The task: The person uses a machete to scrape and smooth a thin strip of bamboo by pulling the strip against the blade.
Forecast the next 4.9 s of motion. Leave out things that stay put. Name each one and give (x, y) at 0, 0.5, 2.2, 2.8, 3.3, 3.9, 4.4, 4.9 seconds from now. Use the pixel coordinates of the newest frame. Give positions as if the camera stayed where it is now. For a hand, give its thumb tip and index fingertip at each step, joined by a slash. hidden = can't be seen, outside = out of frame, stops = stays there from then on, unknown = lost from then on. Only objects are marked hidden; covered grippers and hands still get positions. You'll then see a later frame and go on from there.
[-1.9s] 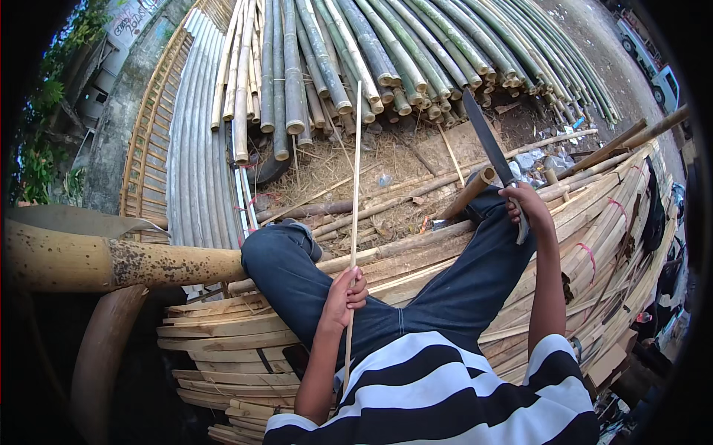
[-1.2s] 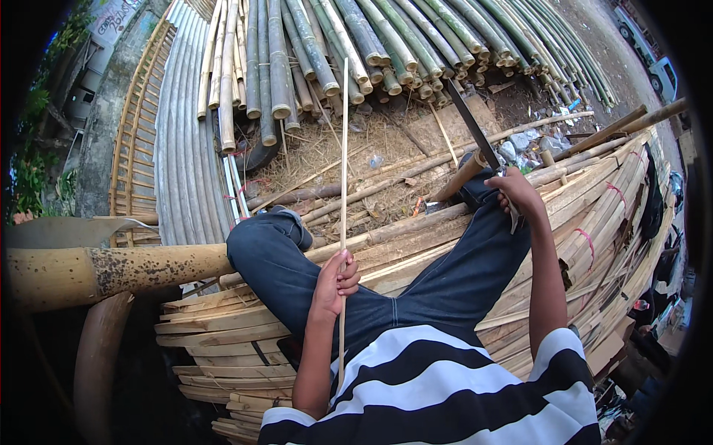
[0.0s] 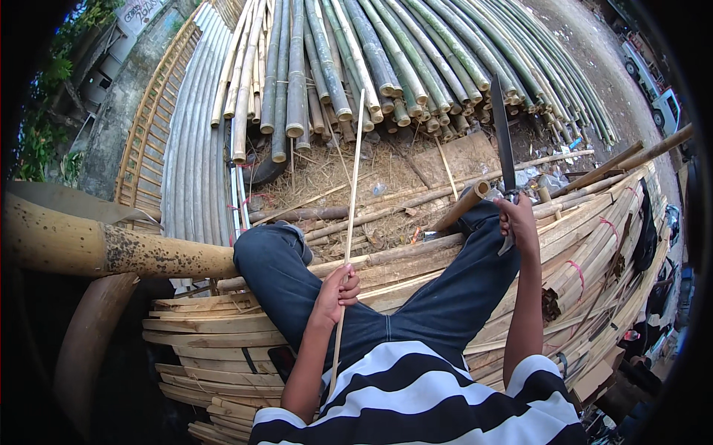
thin bamboo strip: (350, 236) (356, 239) (365, 234) (356, 236) (357, 223) (366, 224) (358, 234) (367, 249)
machete: (507, 165) (488, 182) (495, 195) (430, 178) (349, 224) (320, 238) (358, 189) (382, 166)
left hand: (348, 265)/(350, 275) (352, 269)/(355, 279) (359, 267)/(360, 278) (352, 266)/(356, 276) (350, 261)/(360, 268) (353, 260)/(362, 268) (350, 267)/(358, 275) (352, 286)/(359, 293)
right hand: (497, 197)/(505, 204) (477, 207)/(484, 214) (485, 209)/(486, 219) (426, 230)/(436, 233) (393, 256)/(400, 246) (378, 241)/(380, 234) (392, 222)/(397, 221) (406, 203)/(410, 204)

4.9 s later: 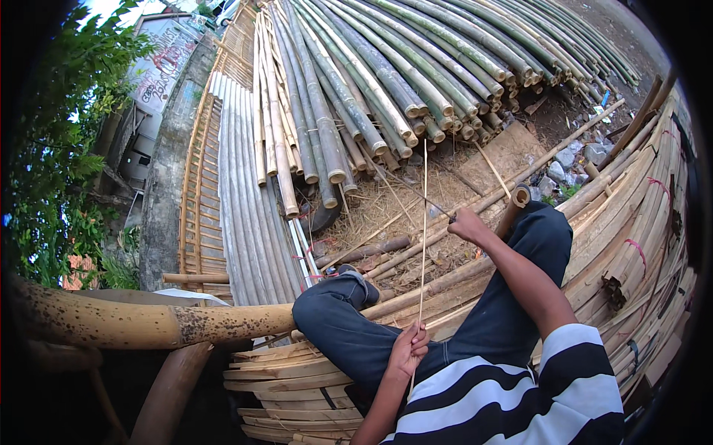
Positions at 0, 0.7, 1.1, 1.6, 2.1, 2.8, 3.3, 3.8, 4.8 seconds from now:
thin bamboo strip: (422, 284) (385, 280) (396, 279) (391, 272) (395, 267) (398, 265) (395, 273) (402, 280) (410, 293)
machete: (423, 197) (407, 211) (387, 246) (377, 293) (374, 287) (374, 281) (371, 279) (406, 214) (385, 248)
left hand: (413, 321)/(420, 326) (382, 315)/(388, 325) (399, 314)/(405, 322) (389, 307)/(397, 316) (393, 302)/(400, 310) (397, 304)/(403, 315) (394, 310)/(401, 321) (400, 314)/(406, 324) (408, 329)/(416, 339)
right hand: (454, 228)/(458, 228) (448, 238)/(455, 233) (438, 257)/(440, 251) (426, 273)/(429, 264) (426, 278)/(427, 270) (429, 270)/(431, 261) (428, 271)/(432, 266) (443, 240)/(446, 239) (434, 254)/(439, 250)

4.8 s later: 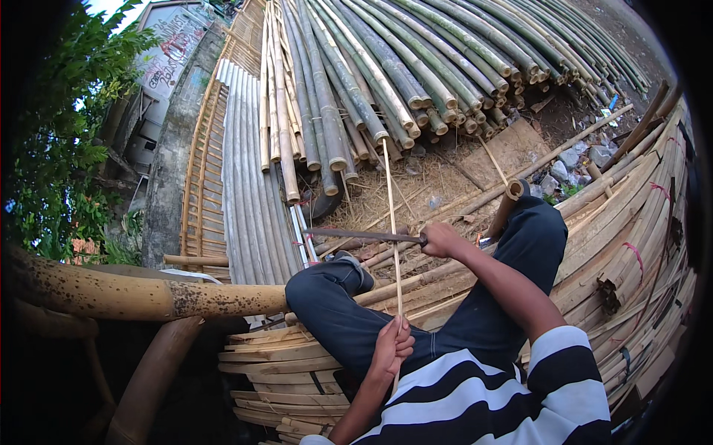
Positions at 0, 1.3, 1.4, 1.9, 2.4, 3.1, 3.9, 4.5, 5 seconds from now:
thin bamboo strip: (399, 280) (398, 274) (402, 275) (400, 272) (369, 275) (383, 268) (341, 297) (307, 236) (311, 207)
machete: (379, 236) (383, 204) (382, 208) (399, 196) (369, 204) (368, 197) (379, 222) (388, 206) (426, 181)
left hand: (395, 316)/(403, 327) (390, 298)/(406, 304) (394, 297)/(413, 302) (383, 337)/(394, 346) (368, 309)/(368, 330) (379, 309)/(376, 326) (351, 286)/(371, 289) (308, 239)/(315, 222) (298, 193)/(300, 189)
right hand: (426, 244)/(432, 241) (399, 244)/(403, 245) (400, 246)/(403, 246) (403, 224)/(413, 230) (394, 240)/(408, 242) (404, 234)/(413, 228) (403, 261)/(401, 249) (397, 251)/(401, 244) (413, 207)/(415, 210)

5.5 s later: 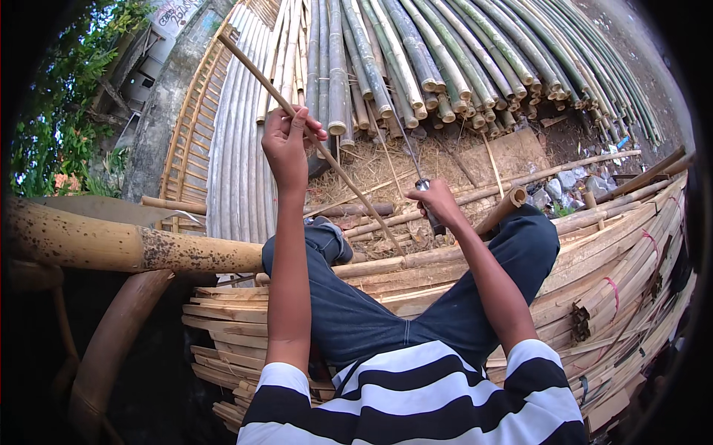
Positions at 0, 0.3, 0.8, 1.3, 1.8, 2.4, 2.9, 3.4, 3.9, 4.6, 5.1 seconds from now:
thin bamboo strip: (315, 141) (315, 140) (322, 139) (362, 189) (322, 158) (324, 137) (309, 129) (310, 122) (310, 121) (328, 129) (309, 118)
machete: (416, 165) (409, 193) (427, 242) (403, 214) (440, 232) (433, 205) (438, 185) (437, 176) (399, 181) (376, 191) (397, 186)
left hand: (300, 110)/(305, 116) (277, 98)/(306, 106) (291, 76)/(308, 97) (354, 158)/(366, 173) (295, 104)/(313, 128) (304, 104)/(318, 119) (280, 110)/(293, 127) outside/(245, 20) (253, 26)/(270, 45) (299, 32)/(314, 52) outside/(264, 1)
right hand: (408, 196)/(417, 204) (414, 234)/(425, 235) (422, 273)/(430, 272) (404, 247)/(412, 247) (435, 258)/(440, 258) (430, 229)/(436, 232) (433, 204)/(437, 207) (432, 199)/(437, 201) (400, 224)/(406, 219) (374, 231)/(388, 231) (394, 224)/(409, 228)

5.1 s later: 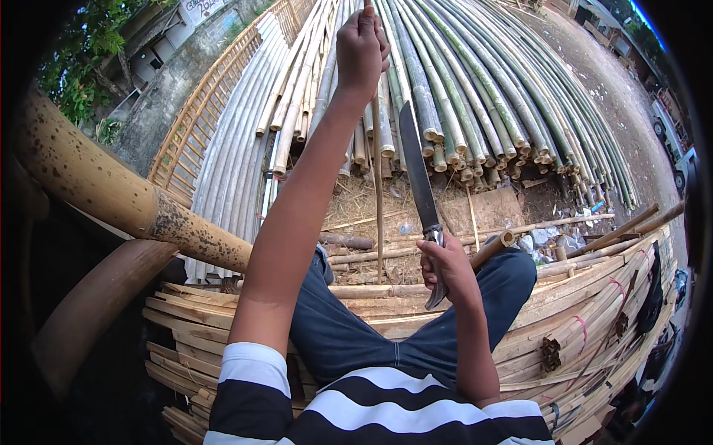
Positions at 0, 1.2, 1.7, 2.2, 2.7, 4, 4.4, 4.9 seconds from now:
thin bamboo strip: (375, 133) (381, 138) (381, 137) (390, 142) (394, 146) (377, 158) (384, 149) (375, 160)
machete: (426, 209) (381, 264) (392, 233) (396, 202) (389, 210) (566, 210) (528, 247) (398, 235)
left hand: outside/(375, 22) (390, 10)/(396, 39) outside/(371, 29) (374, 2)/(385, 30) (392, 1)/(399, 30) (374, 14)/(380, 26) (386, 24)/(390, 48) (368, 47)/(376, 66)
right hand: (419, 241)/(429, 247) (371, 289)/(377, 291) (375, 268)/(382, 273) (374, 239)/(381, 246) (369, 239)/(371, 245) (543, 241)/(545, 236) (515, 267)/(514, 271) (394, 266)/(404, 273)

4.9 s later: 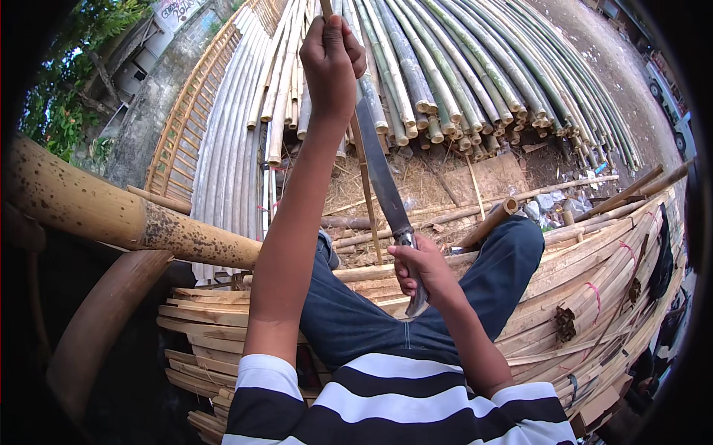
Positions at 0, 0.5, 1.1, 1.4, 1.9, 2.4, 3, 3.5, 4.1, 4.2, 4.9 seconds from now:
thin bamboo strip: (358, 136) (350, 137) (348, 137) (343, 141) (353, 148) (362, 158) (343, 138) (345, 137) (352, 136) (356, 133) (364, 129)
machete: (394, 211) (385, 247) (376, 206) (376, 227) (391, 262) (382, 184) (368, 173) (362, 143) (376, 180) (378, 193) (382, 163)
left hand: (335, 19)/(347, 37) (333, 22)/(348, 42) (316, 22)/(330, 40) (314, 22)/(329, 40) (324, 18)/(337, 37) (330, 3)/(345, 26) (315, 19)/(327, 37) (315, 19)/(328, 38) (336, 21)/(351, 43) (342, 20)/(355, 42) (344, 18)/(355, 41)
right hand: (393, 245)/(404, 251) (380, 274)/(389, 279) (365, 247)/(375, 251) (372, 260)/(380, 264) (381, 280)/(387, 280) (371, 228)/(381, 235) (354, 211)/(361, 214) (350, 186)/(358, 190) (364, 215)/(375, 219) (368, 222)/(378, 225) (366, 205)/(377, 208)

